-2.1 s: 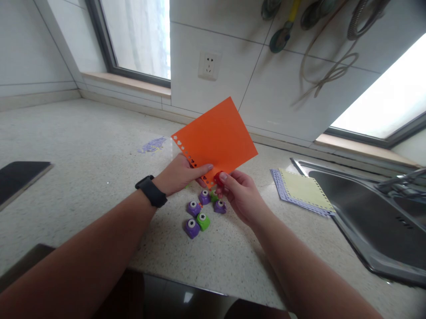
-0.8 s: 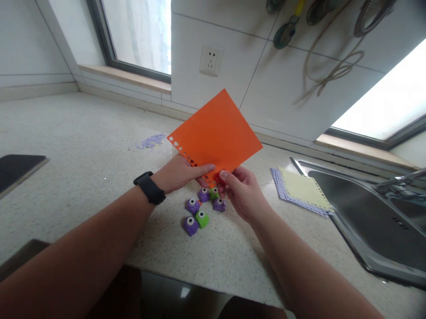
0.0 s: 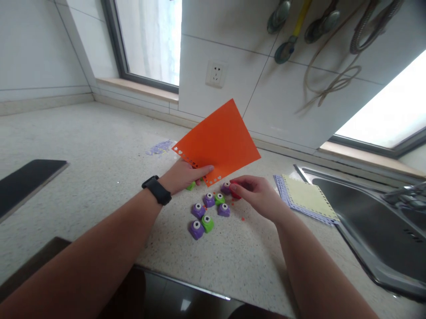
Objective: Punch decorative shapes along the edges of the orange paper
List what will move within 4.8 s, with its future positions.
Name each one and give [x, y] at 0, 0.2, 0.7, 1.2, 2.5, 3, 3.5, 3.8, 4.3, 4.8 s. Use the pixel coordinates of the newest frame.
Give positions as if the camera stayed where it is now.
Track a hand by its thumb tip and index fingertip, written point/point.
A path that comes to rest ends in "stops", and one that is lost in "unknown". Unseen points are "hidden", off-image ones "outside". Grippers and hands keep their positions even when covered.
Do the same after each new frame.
orange paper sheet: [218, 142] [219, 143] [223, 150] [225, 151] [209, 137] [201, 127] [210, 134] [208, 138] [201, 143] [202, 144]
red craft punch: [235, 192] [232, 199] [228, 202] stops
purple craft punch: [226, 188] [226, 188] [226, 188] [226, 188] [226, 188] [226, 187] [243, 170] [278, 161] [301, 166] [299, 168]
left hand: [215, 167]/[213, 166] [214, 168]/[213, 166] [215, 164]/[219, 164] [215, 164]/[219, 163] [207, 154]/[208, 159] [203, 147]/[203, 153] [207, 158]/[204, 163] [208, 161]/[203, 168] stops
right hand: [230, 186]/[229, 187] [231, 197]/[233, 198] [228, 195]/[232, 204] [253, 174]/[243, 171] [247, 171]/[243, 170] [223, 189]/[223, 187] [240, 172]/[239, 168] [268, 165]/[273, 157] [268, 175]/[283, 164] [264, 179]/[279, 166]

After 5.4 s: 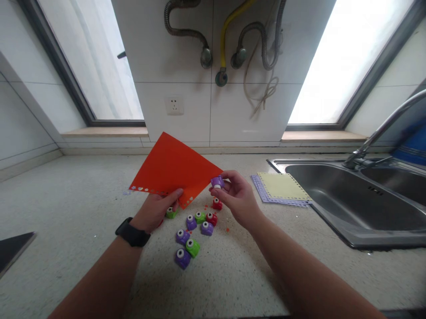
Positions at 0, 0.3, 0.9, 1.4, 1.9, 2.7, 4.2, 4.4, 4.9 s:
orange paper sheet: [173, 170] [177, 169] [186, 169] [188, 169] [188, 170] [187, 170] [185, 167] stops
purple craft punch: [217, 183] [209, 187] [200, 195] [197, 199] [197, 201] [198, 202] [199, 199] stops
left hand: [182, 190]/[177, 203] [184, 190]/[181, 198] [187, 192]/[186, 196] [189, 194]/[188, 198] [190, 195]/[190, 197] [191, 196]/[191, 196] [189, 195]/[186, 199] stops
right hand: [211, 191]/[219, 179] [205, 193]/[210, 185] [199, 194]/[199, 196] [197, 196]/[196, 200] [197, 197]/[197, 201] [197, 198]/[199, 203] [200, 193]/[200, 197] stops

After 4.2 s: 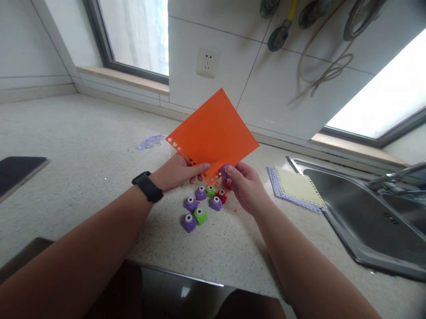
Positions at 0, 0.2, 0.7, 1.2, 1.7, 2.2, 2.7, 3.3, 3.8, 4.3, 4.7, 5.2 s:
orange paper sheet: [213, 135] [213, 134] [210, 135] [208, 135] [209, 137] [211, 151] [212, 155] [215, 159] [217, 152] [202, 129] [186, 115] [196, 122]
purple craft punch: [225, 172] [224, 172] [225, 169] [232, 166] [239, 163] hidden hidden hidden hidden hidden hidden hidden
purple craft punch: [200, 193] [200, 193] [200, 193] [200, 193] [200, 193] [200, 193] [200, 193] [200, 193] [200, 193] [200, 193] [201, 191] [224, 163]
left hand: [211, 166]/[205, 169] [211, 167]/[206, 169] [211, 166]/[206, 169] [209, 164]/[204, 168] [208, 162]/[205, 165] [207, 165]/[209, 166] [207, 164]/[210, 164] [206, 163]/[210, 164] [208, 162]/[212, 160] [200, 146]/[200, 146] [187, 135]/[186, 134] [193, 140]/[193, 140]
right hand: [225, 167]/[222, 171] [225, 166]/[221, 171] [226, 164]/[224, 168] [237, 157]/[231, 167] [242, 155]/[236, 162] [233, 165]/[230, 167] [229, 176]/[227, 180] [231, 166]/[225, 167] [237, 161]/[235, 160] [209, 182]/[212, 182] [199, 194]/[201, 187] [221, 170]/[223, 158]

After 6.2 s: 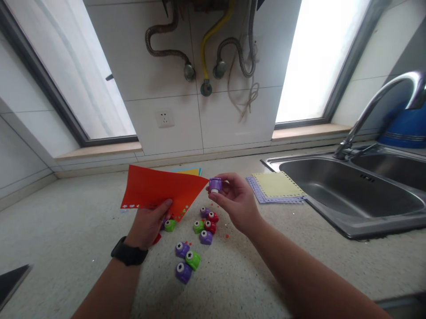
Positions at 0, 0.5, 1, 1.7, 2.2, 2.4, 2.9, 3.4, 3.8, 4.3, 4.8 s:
orange paper sheet: [162, 191] [164, 188] [167, 185] [177, 183] stops
purple craft punch: [215, 185] [211, 189] [204, 196] [194, 205] [193, 209] stops
left hand: [173, 199]/[169, 196] [175, 202]/[168, 203] [177, 201]/[171, 200] [180, 202]/[180, 191] [181, 204]/[181, 194] [182, 204]/[180, 191] [182, 205]/[180, 193] stops
right hand: [209, 196]/[217, 181] [205, 197]/[210, 183] [198, 200]/[200, 194] [195, 201]/[194, 204] stops

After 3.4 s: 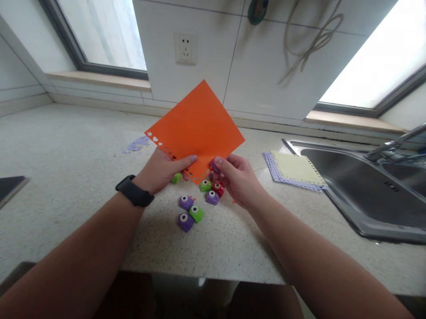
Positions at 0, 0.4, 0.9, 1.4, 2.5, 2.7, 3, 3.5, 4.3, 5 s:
purple craft punch: [216, 165] [216, 165] [216, 164] [215, 164] [215, 163] [217, 161] [226, 156] [226, 161] [220, 171] [217, 175]
right hand: [214, 158]/[213, 165] [214, 157]/[213, 165] [214, 156]/[213, 165] [214, 157]/[213, 165] [213, 155]/[211, 163] [216, 154]/[212, 162] [228, 146]/[224, 155] [225, 154]/[223, 165] [219, 164]/[220, 172] [215, 168]/[217, 178]

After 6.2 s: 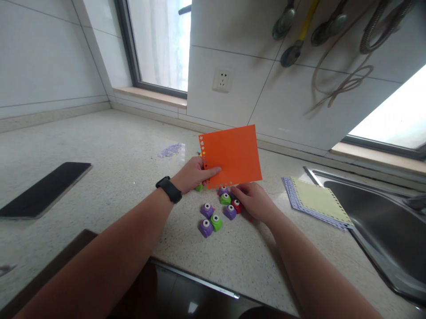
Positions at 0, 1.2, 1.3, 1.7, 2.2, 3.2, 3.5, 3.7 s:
orange paper sheet: [231, 157] [231, 158] [231, 157] [230, 157] [226, 152] [217, 145] [212, 151] [210, 157]
green craft punch: [226, 199] [226, 199] [226, 199] [226, 199] [224, 200] [274, 165] [288, 172] [289, 176]
left hand: [221, 170]/[226, 167] [221, 171]/[224, 168] [221, 171]/[224, 168] [221, 170]/[224, 168] [219, 166]/[221, 167] [219, 164]/[215, 159] stops
right hand: [232, 188]/[235, 200] [232, 188]/[234, 198] [232, 188]/[234, 199] [232, 188]/[233, 199] [227, 193]/[228, 194] [283, 163]/[284, 165] [276, 180]/[303, 166] [275, 185]/[301, 170]

